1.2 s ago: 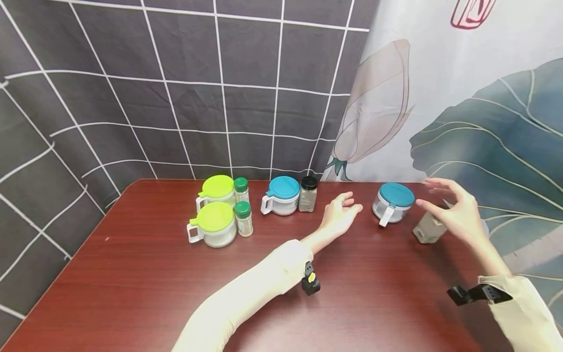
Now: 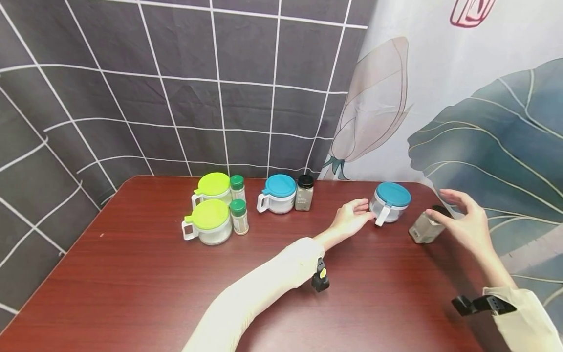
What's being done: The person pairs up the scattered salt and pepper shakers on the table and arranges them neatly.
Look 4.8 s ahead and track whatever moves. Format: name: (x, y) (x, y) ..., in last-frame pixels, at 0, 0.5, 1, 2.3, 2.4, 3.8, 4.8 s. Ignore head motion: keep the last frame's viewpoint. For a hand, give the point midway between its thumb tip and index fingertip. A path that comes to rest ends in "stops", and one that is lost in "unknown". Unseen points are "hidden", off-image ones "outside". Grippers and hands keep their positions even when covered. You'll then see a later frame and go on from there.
blue-lidded seasoning pot with handle: (391, 201) (391, 201) (391, 201) (389, 204) (388, 205) (378, 206) (376, 210)
right hand: (441, 200) (443, 206) (442, 210) (443, 215) (442, 215) (434, 220) (432, 219)

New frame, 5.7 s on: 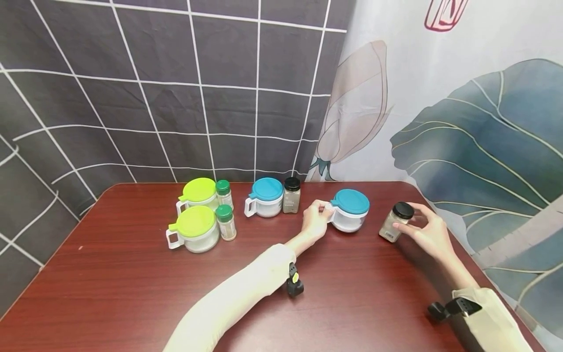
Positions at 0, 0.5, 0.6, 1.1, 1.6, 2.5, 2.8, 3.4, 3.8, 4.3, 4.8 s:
blue-lidded seasoning pot with handle: (349, 210) (348, 213) (347, 213) (344, 216) (340, 217) (327, 220) (320, 221) (305, 223) (296, 224) (285, 226) (277, 226)
black-capped glass shaker: (396, 222) (392, 221) (391, 221) (385, 222) (379, 222) (366, 221) (363, 221) (349, 220) (339, 222) (327, 222) (317, 220)
left hand: (336, 208) (333, 211) (333, 212) (329, 215) (325, 218) (312, 222) (305, 223) (291, 226) (281, 228) (271, 231) (262, 231)
right hand: (406, 215) (401, 215) (400, 215) (394, 216) (388, 215) (374, 215) (371, 215) (356, 214) (345, 215) (332, 216) (322, 214)

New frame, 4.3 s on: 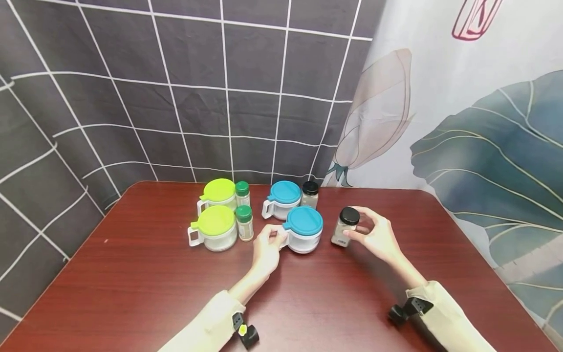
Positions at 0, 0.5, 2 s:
blue-lidded seasoning pot with handle: (304, 229) (295, 229) (286, 228)
black-capped glass shaker: (345, 227) (335, 224) (314, 226)
left hand: (289, 233) (280, 233) (271, 234)
right hand: (351, 221) (340, 219) (319, 222)

